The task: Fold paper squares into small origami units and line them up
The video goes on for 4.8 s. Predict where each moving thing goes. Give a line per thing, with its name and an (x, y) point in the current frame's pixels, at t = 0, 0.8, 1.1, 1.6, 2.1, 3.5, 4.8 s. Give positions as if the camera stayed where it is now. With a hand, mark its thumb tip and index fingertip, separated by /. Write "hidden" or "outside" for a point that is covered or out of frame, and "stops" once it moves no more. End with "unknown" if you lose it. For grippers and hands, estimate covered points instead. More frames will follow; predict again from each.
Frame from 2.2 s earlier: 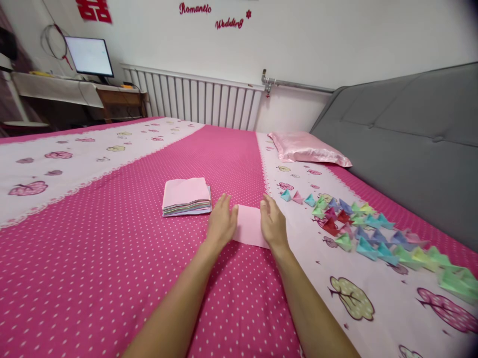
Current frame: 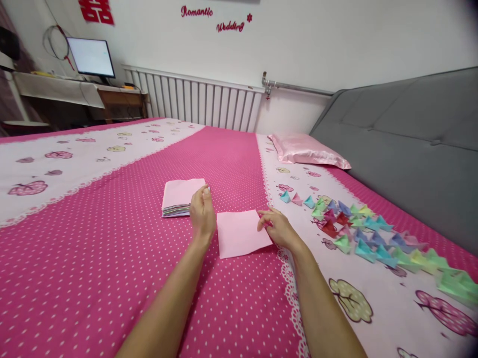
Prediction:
pink paper sheet: (242, 233) (237, 227) (238, 228) (242, 234) (239, 234) (253, 200) (254, 207)
left hand: (206, 190)/(209, 185) (253, 239)/(252, 220) (247, 238)/(239, 217) (241, 225)/(222, 212) (211, 193)/(220, 203) (237, 210)/(236, 185) (229, 194)/(255, 209)
right hand: (271, 227)/(259, 228) (237, 226)/(238, 213) (239, 225)/(241, 214) (250, 217)/(254, 209) (252, 229)/(255, 222) (277, 197)/(289, 174) (264, 202)/(276, 175)

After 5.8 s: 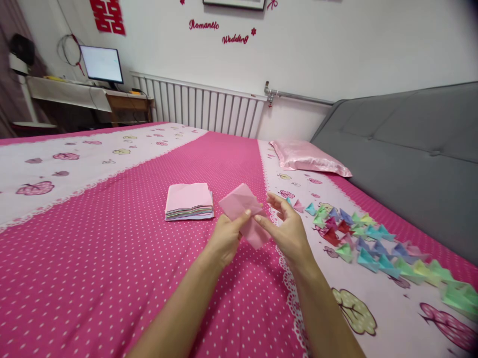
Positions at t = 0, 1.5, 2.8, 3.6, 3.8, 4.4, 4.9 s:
pink paper sheet: (245, 213) (260, 218) (261, 218) (259, 222) (261, 217) (247, 233) (251, 238)
left hand: (254, 210)/(256, 203) (246, 220)/(251, 225) (246, 218)/(252, 216) (243, 220)/(233, 236) (237, 216)/(231, 232) (217, 195)/(218, 187) (250, 247)/(252, 229)
right hand: (259, 216)/(268, 193) (262, 218)/(263, 200) (268, 217)/(264, 204) (272, 210)/(267, 211) (280, 206)/(274, 205) (260, 222)/(259, 220) (237, 229)/(240, 214)

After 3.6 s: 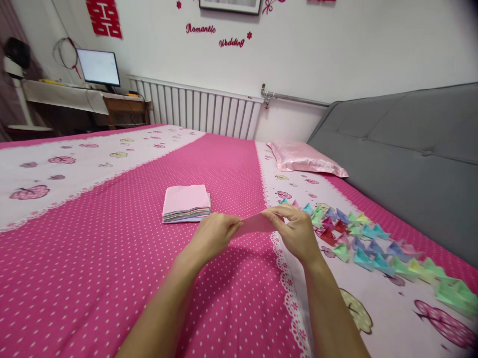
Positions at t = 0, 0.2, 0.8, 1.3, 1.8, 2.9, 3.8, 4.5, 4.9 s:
pink paper sheet: (255, 224) (257, 219) (244, 235) (248, 239) (244, 239) (223, 350) outside outside outside
left hand: (239, 222)/(230, 238) (234, 218)/(228, 234) (214, 197)/(215, 189) (247, 248)/(250, 231) (245, 247)/(236, 226) outside/(176, 329) outside outside outside
right hand: (268, 212)/(263, 213) (276, 207)/(270, 206) (257, 223)/(256, 222) (235, 230)/(237, 215) (246, 235)/(255, 223) outside outside outside outside

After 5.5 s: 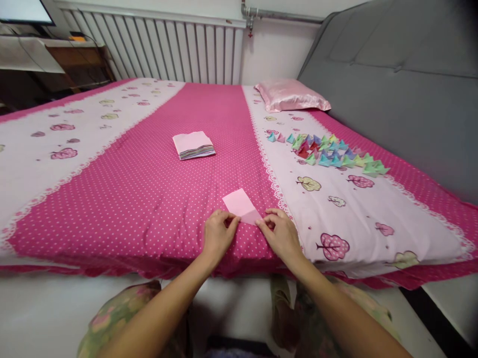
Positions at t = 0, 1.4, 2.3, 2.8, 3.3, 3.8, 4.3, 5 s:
pink paper sheet: (242, 208) (240, 207) (241, 207) (243, 206) (241, 209) (226, 200) (221, 195) (239, 214)
left hand: (237, 217)/(237, 221) (234, 219)/(236, 221) (245, 219)/(243, 222) (242, 219)/(242, 221) (238, 219)/(238, 224) (222, 210)/(223, 212) (216, 208)/(219, 203) (230, 228)/(237, 217)
right hand: (260, 220)/(262, 226) (259, 238)/(252, 213) (261, 236)/(256, 212) (257, 216)/(257, 207) (248, 222)/(248, 220) (241, 223)/(242, 227) (250, 219)/(253, 203) (248, 227)/(243, 220)

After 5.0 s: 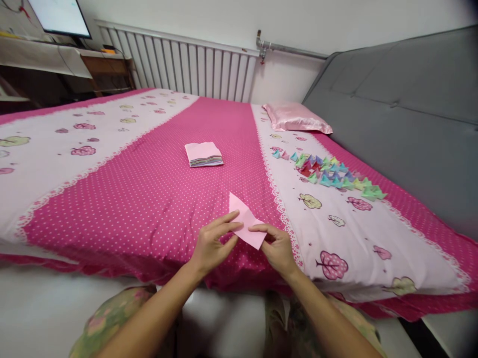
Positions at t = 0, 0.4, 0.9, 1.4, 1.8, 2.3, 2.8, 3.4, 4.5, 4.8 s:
pink paper sheet: (246, 223) (245, 218) (245, 219) (246, 219) (244, 224) (246, 222) (244, 223) (249, 235) (248, 232) (247, 231)
left hand: (237, 235)/(244, 225) (242, 238)/(246, 230) (242, 234)/(236, 210) (244, 232)/(240, 221) (249, 238)/(246, 239) (251, 237)/(249, 238) (251, 236)/(247, 239) (252, 252)/(246, 257) (240, 230)/(238, 237) (239, 227)/(237, 235)
right hand: (253, 236)/(249, 229) (254, 230)/(251, 228) (254, 230)/(260, 231) (254, 231)/(258, 223) (254, 229)/(258, 222) (248, 232)/(248, 247) (265, 220)/(266, 235) (250, 249)/(247, 236) (251, 228)/(258, 246) (258, 223)/(247, 232)

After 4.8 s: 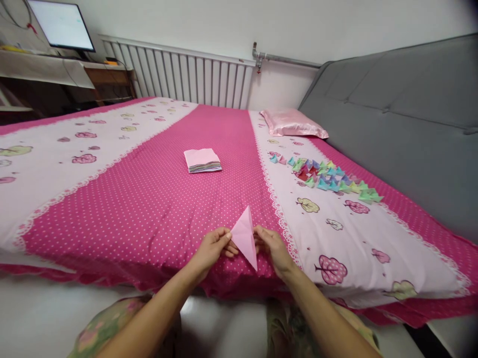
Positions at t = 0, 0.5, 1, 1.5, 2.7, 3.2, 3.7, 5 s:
pink paper sheet: (245, 237) (247, 244) (251, 244) (252, 247) (246, 241) (239, 238) (246, 251) (244, 238)
left hand: (237, 233)/(236, 241) (240, 236)/(237, 243) (242, 236)/(240, 244) (244, 238)/(239, 236) (242, 242)/(242, 219) (240, 235)/(236, 216) (249, 247)/(248, 224) (251, 247)/(251, 252)
right hand: (256, 228)/(246, 237) (255, 230)/(252, 238) (250, 238)/(246, 232) (240, 245)/(236, 234) (256, 235)/(245, 226) (255, 246)/(240, 228) (249, 236)/(247, 238) (252, 229)/(247, 229)

